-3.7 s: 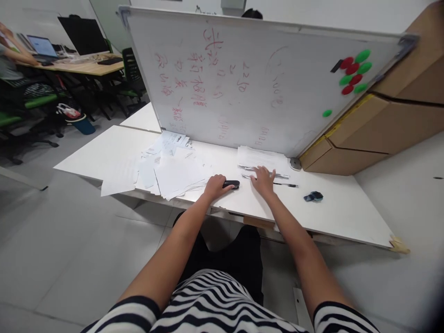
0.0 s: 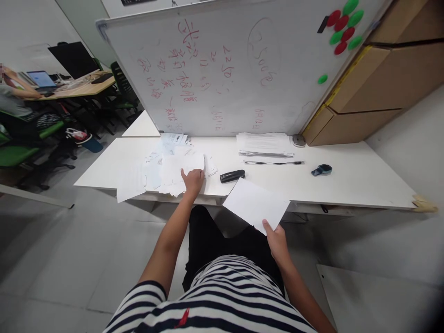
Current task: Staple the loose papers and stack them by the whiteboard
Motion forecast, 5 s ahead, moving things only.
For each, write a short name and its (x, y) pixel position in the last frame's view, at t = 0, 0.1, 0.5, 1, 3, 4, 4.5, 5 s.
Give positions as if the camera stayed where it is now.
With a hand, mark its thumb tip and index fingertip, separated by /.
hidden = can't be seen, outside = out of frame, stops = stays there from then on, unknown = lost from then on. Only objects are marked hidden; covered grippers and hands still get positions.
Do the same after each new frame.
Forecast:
set of white paper sheets: (256, 203) (254, 203) (248, 204) (240, 199) (261, 201) (242, 182) (233, 177) (236, 180)
white paper sheet: (185, 170) (187, 169) (208, 174) (214, 183) hidden hidden hidden hidden
left hand: (202, 171)/(203, 174) (204, 172)/(205, 174) (207, 173)/(205, 178) (220, 190)/(221, 189) (272, 231)/(267, 230) (227, 180)/(228, 179) stops
right hand: (264, 220)/(264, 215) (262, 220)/(262, 215) (257, 219)/(257, 215) (243, 210)/(241, 210) (273, 217)/(266, 211) (264, 186)/(259, 182) (250, 185)/(247, 180) (250, 186)/(249, 184)

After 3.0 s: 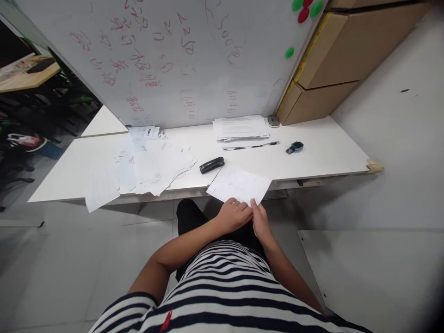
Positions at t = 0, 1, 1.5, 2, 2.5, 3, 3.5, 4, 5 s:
set of white paper sheets: (239, 187) (219, 171) (211, 167) (214, 170) (237, 178) (249, 194) (244, 192) (246, 194) (238, 187)
left hand: (252, 214)/(248, 213) (204, 171)/(206, 171) (204, 174)/(203, 171) (204, 175)/(204, 171) (215, 174)/(218, 170) (220, 172)/(216, 167) stops
right hand: (252, 200)/(247, 195) (240, 172)/(236, 169) (227, 173)/(225, 168) (228, 174)/(228, 172) (248, 192)/(249, 191) (258, 208)/(257, 206) (253, 203)/(254, 203) (255, 204)/(256, 204) (249, 195)/(249, 195)

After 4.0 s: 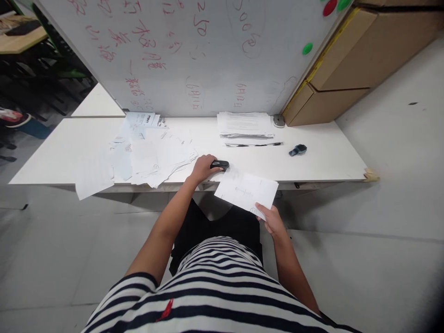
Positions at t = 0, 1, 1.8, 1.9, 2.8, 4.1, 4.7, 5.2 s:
set of white paper sheets: (246, 192) (239, 185) (239, 186) (238, 187) (242, 186) (246, 193) (252, 162) (245, 124)
left hand: (222, 168)/(218, 163) (222, 170)/(217, 164) (229, 155)/(227, 152) (231, 156)/(228, 154) (218, 168)/(214, 163) (218, 167)/(213, 162) (218, 163)/(214, 159) (219, 164)/(214, 160)
right hand: (255, 203)/(255, 203) (250, 194)/(249, 194) (248, 196)/(248, 197) (248, 197)/(248, 197) (253, 196)/(253, 198) (257, 203)/(256, 201) (267, 170)/(268, 167) (255, 129)/(260, 124)

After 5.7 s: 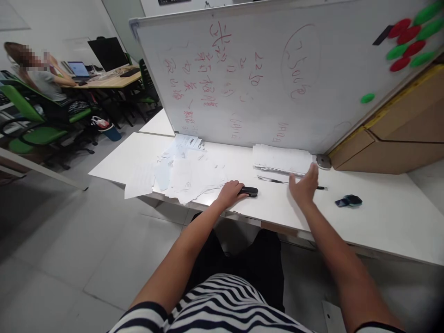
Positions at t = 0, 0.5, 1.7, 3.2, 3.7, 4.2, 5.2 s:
set of white paper sheets: (191, 177) (191, 177) (196, 176) (200, 178) stops
left hand: (248, 195)/(243, 189) (238, 185)/(236, 179) (203, 181)/(199, 172) (206, 188)/(204, 178) (208, 190)/(205, 181) (208, 182)/(205, 175) (209, 182)/(204, 181)
right hand: (292, 175)/(314, 163) (281, 207)/(285, 199) stops

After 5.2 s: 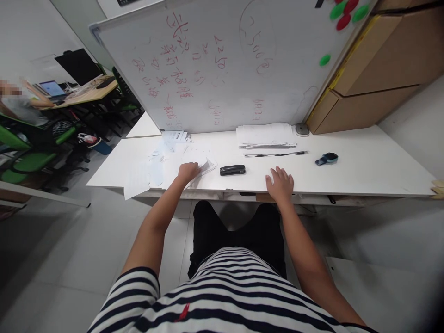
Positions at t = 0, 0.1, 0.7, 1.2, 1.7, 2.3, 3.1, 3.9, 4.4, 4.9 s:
set of white paper sheets: (192, 166) (192, 166) (190, 170) (187, 165) (234, 194) (240, 207) (240, 202) (238, 169) (239, 177) (274, 194)
left hand: (201, 169)/(196, 169) (199, 169)/(196, 170) (199, 171)/(198, 171) (196, 168)/(195, 170) (239, 215)/(241, 212) (215, 200)/(219, 204) (215, 199)/(218, 202) (226, 176)/(226, 173) (225, 179)/(227, 180) (238, 174)/(239, 168)
right hand: (268, 176)/(271, 169) (269, 176)/(271, 169) (269, 176)/(271, 170) (267, 175)/(270, 170) (249, 201)/(247, 200) (260, 209)/(255, 207) (263, 203)/(260, 204) (250, 175)/(252, 170) (245, 186)/(248, 181) (280, 213)/(283, 209)

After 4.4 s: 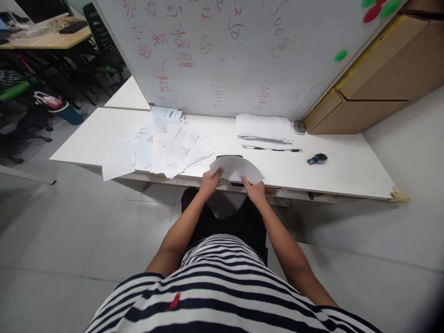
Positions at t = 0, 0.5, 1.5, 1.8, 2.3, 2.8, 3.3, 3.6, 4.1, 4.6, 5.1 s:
black stapler: (229, 156) (233, 160) (231, 162) (231, 164) (233, 165) (232, 164) (229, 166) (229, 166) (228, 165) stops
set of white paper sheets: (236, 168) (267, 188) (256, 189) (255, 189) (255, 189) (258, 187) (258, 188) (258, 188) (256, 188) (257, 189) (272, 183)
left hand: (222, 169)/(223, 170) (237, 165)/(237, 159) (235, 165)/(230, 160) (235, 167)/(231, 161) (232, 164)/(233, 161) (235, 162)/(234, 162) (237, 165)/(229, 156) (238, 163)/(230, 154) (234, 165)/(231, 155) (227, 164)/(224, 157) (226, 166)/(223, 162)
right hand: (242, 177)/(244, 173) (271, 206)/(273, 203) (266, 200)/(266, 197) (265, 200)/(266, 196) (266, 198)/(266, 195) (270, 196)/(270, 192) (268, 197)/(268, 194) (269, 197)/(269, 193) (268, 197)/(267, 193) (271, 193)/(270, 191) (289, 192)/(286, 190)

